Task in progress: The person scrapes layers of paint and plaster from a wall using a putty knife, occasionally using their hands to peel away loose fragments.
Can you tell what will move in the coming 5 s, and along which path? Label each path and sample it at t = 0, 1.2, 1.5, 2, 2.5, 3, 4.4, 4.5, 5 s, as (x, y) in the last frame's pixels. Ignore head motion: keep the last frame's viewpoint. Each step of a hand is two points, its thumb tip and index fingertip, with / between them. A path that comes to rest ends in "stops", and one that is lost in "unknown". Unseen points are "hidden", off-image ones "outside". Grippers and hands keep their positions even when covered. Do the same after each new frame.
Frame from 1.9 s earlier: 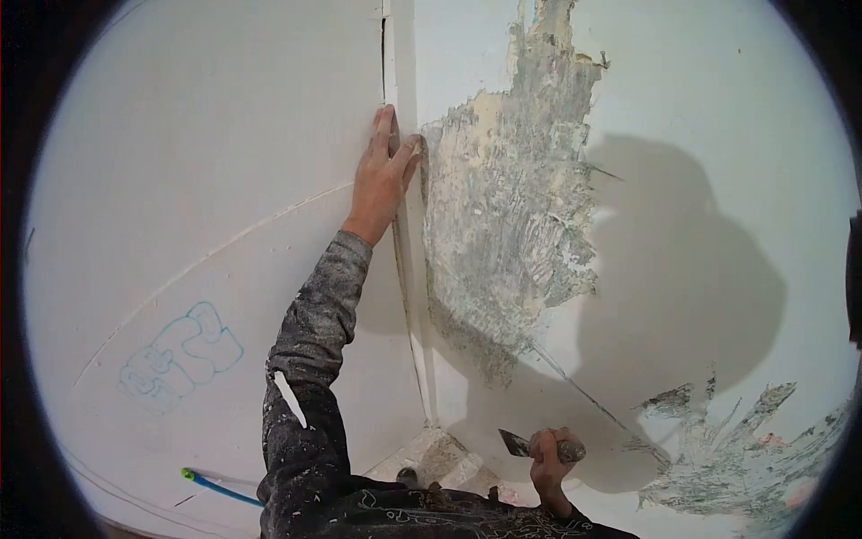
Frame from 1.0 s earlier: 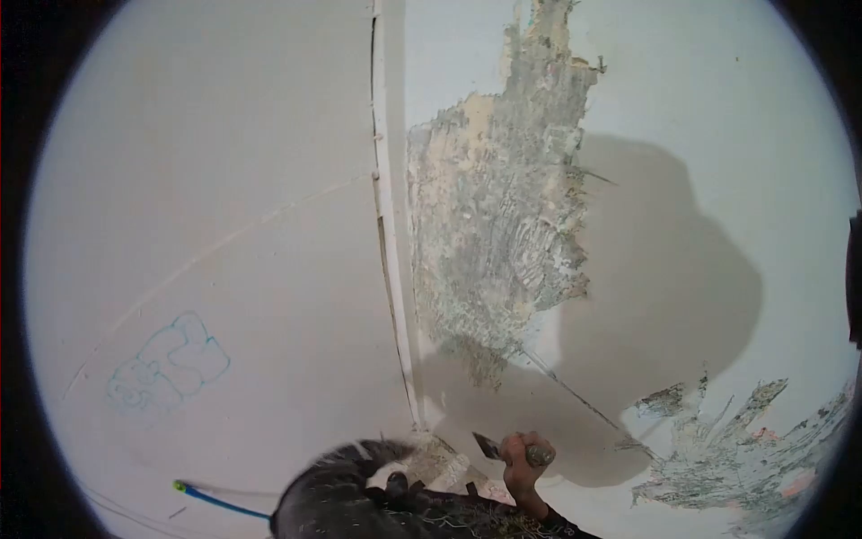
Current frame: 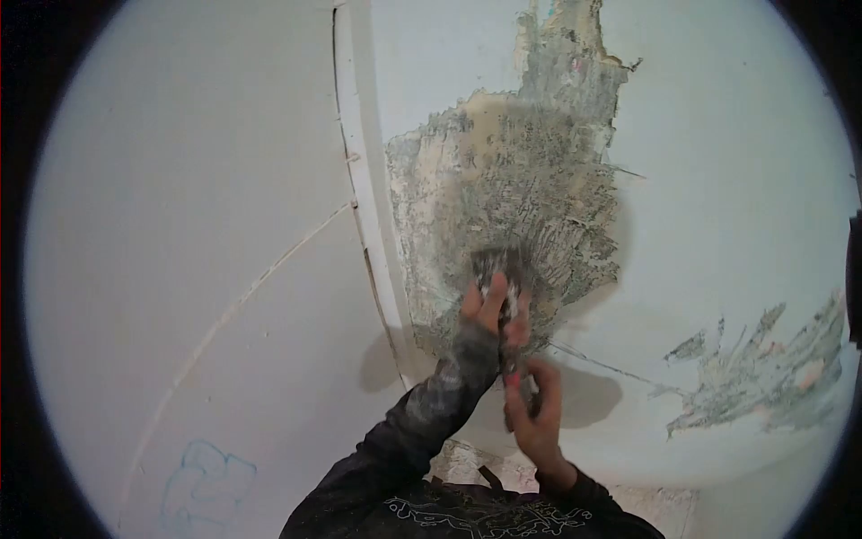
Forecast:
metal putty knife with grey handle: (508, 317) (472, 251) (472, 236) (486, 239) (483, 220) (490, 218) (512, 213) (517, 234) (521, 223)
left hand: (497, 268)/(512, 279) (458, 173)/(498, 206) (458, 156)/(502, 193) (476, 156)/(514, 189) (470, 146)/(511, 182) (474, 164)/(509, 189) (513, 150)/(547, 196) (523, 159)/(552, 199) (530, 141)/(555, 175)
right hand: (509, 391)/(524, 362) (476, 297)/(488, 271) (473, 282)/(484, 254) (484, 282)/(494, 256) (493, 273)/(493, 247) (498, 282)/(505, 253) (492, 282)/(520, 258) (497, 287)/(523, 262) (494, 270)/(523, 240)

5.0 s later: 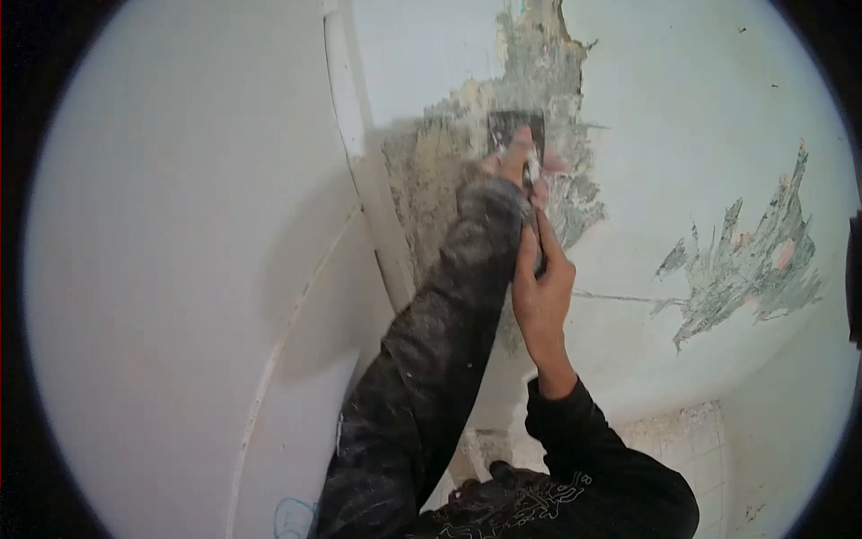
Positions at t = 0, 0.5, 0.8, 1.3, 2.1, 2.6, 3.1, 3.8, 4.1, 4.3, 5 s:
metal putty knife with grey handle: (531, 182) (520, 156) (521, 141) (536, 163) (504, 91) (514, 104) (434, 44) (509, 175) (511, 176) (535, 193) (529, 240)
left hand: (520, 116)/(540, 140) (509, 113)/(536, 137) (504, 85)/(537, 115) (532, 104)/(537, 149) (501, 310)/(496, 302) (495, 324)/(475, 297) (425, 110)/(464, 99) (460, 119)/(500, 129) (471, 148)/(503, 156) (458, 244)/(486, 239) (477, 282)/(494, 262)
right hand: (526, 220)/(538, 194) (529, 216)/(537, 193) (534, 202)/(536, 183) (544, 191)/(547, 170) (532, 122)/(531, 109) (531, 122)/(524, 110) (473, 78)/(472, 65) (530, 197)/(513, 199) (534, 195)/(515, 185) (557, 215)/(537, 199) (552, 259)/(534, 244)

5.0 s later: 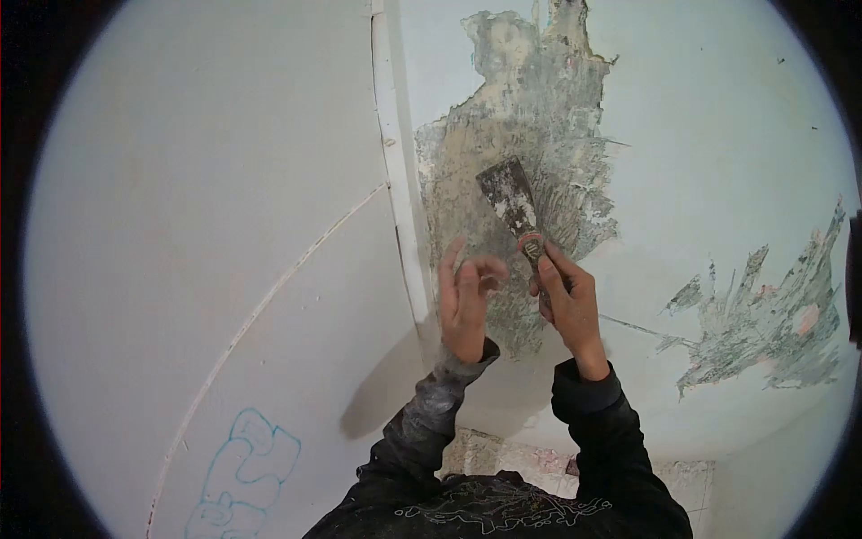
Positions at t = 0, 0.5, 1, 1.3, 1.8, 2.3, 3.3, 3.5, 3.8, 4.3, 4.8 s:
metal putty knife with grey handle: (528, 239) (513, 143) (484, 120) (464, 112) (491, 110) (468, 112) (506, 192) (478, 158) (469, 153) (500, 139) (466, 115)
left hand: (464, 263)/(488, 251) (493, 130)/(526, 133) (466, 107)/(496, 98) (451, 100)/(483, 90) (469, 92)/(502, 87) (450, 105)/(482, 96) (478, 161)/(510, 167) (459, 143)/(492, 148) (443, 143)/(476, 142) (467, 123)/(493, 109) (443, 106)/(472, 88)
right hand: (545, 259)/(535, 244) (532, 163)/(528, 155) (507, 132)/(504, 126) (491, 125)/(487, 120) (506, 124)/(501, 118) (494, 146)/(497, 135) (521, 209)/(518, 199) (499, 185)/(497, 172) (492, 171)/(487, 160) (510, 142)/(507, 143) (482, 117)/(505, 144)

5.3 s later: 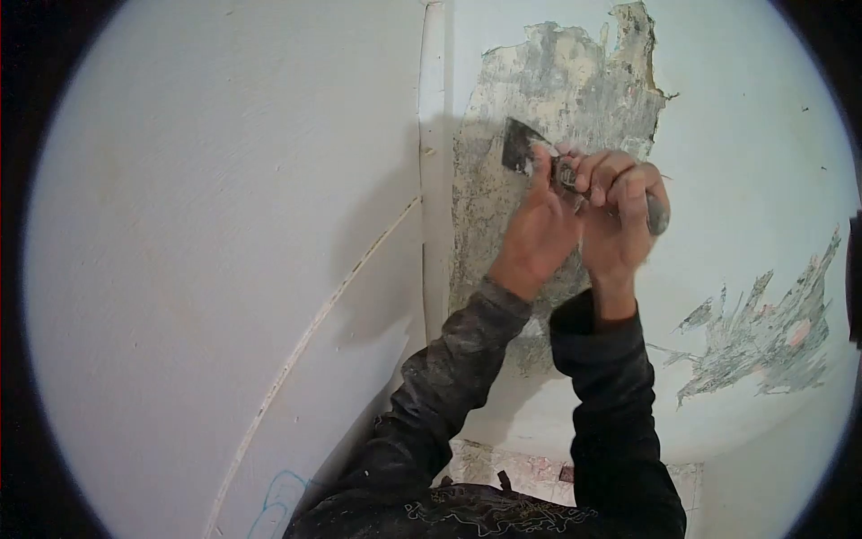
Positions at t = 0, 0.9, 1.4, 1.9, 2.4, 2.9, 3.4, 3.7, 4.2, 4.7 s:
metal putty knife with grey handle: (566, 170) (560, 134) (527, 125) (512, 122) (516, 122) (572, 150) (545, 161) (568, 186) (540, 145) (536, 107)
left hand: (529, 154)/(570, 152) (427, 267)/(417, 231) (426, 267)/(412, 235) (423, 265)/(426, 227) (421, 269)/(426, 230) (426, 266)/(424, 225) stops
right hand: (618, 181)/(611, 189) (638, 150)/(625, 179) (585, 149)/(591, 175) (559, 127)/(557, 148) (542, 119)/(557, 138) (601, 161)/(596, 177) (554, 169)/(567, 192) (521, 156)/(525, 153) (593, 163)/(585, 177) (614, 125)/(606, 153)

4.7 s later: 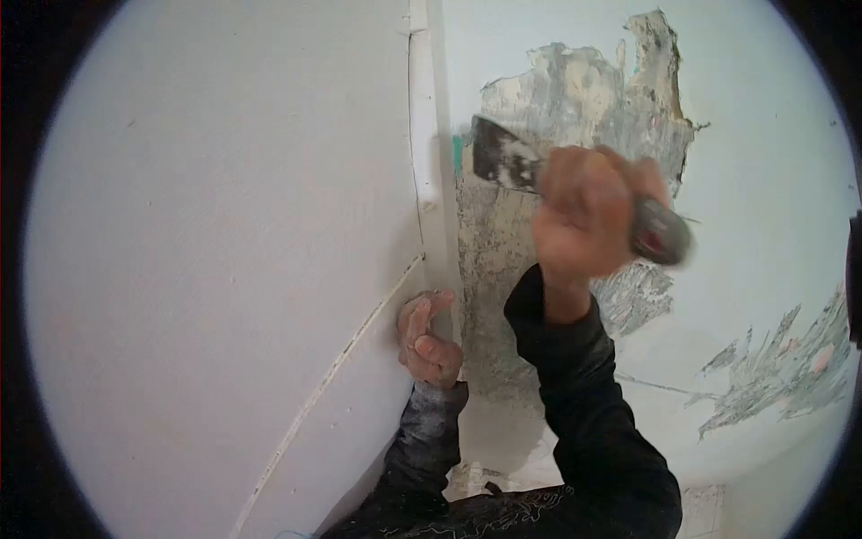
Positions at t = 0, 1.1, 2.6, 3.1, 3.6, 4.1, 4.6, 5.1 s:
metal putty knife with grey handle: (539, 172) (526, 191) (706, 135) (667, 101) (638, 75) (647, 62) (726, 103) (731, 121)
right hand: (639, 195)/(627, 229) (593, 199)/(601, 234) (759, 130)/(742, 172) (749, 104)/(740, 148) (725, 54)/(717, 101) (731, 45)/(714, 75) (793, 104)/(794, 165) (769, 108)/(742, 108)

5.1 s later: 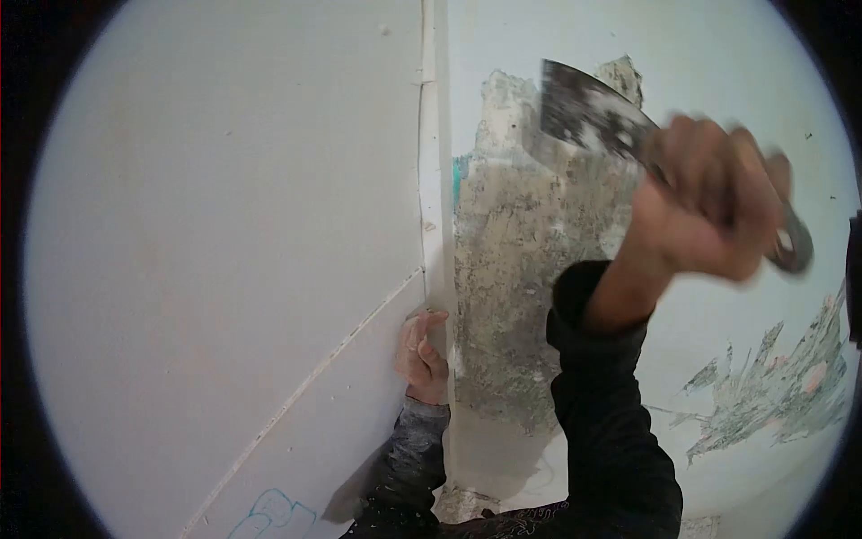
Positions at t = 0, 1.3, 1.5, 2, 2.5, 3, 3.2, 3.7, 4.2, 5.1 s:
metal putty knife with grey handle: (646, 146) (509, 127) (613, 156) (504, 158) (539, 488) (587, 512) (591, 518) (604, 535) (581, 521) (573, 244)
left hand: (426, 344)/(422, 310) (427, 341)/(428, 310) (428, 340)/(428, 309) (432, 342)/(428, 309) (496, 278)/(482, 241) (545, 151)/(520, 112) (629, 156)/(611, 138) (690, 113)/(666, 132) (663, 113)/(634, 96) (473, 105)/(461, 87)
right hand: (682, 128)/(656, 134) (551, 114)/(547, 116) (637, 128)/(631, 150) (522, 141)/(538, 161) (526, 484)/(534, 492) (574, 506)/(581, 513) (582, 517)/(590, 521) (597, 535)/(604, 537) (571, 519)/(583, 521) (493, 293)/(513, 302)

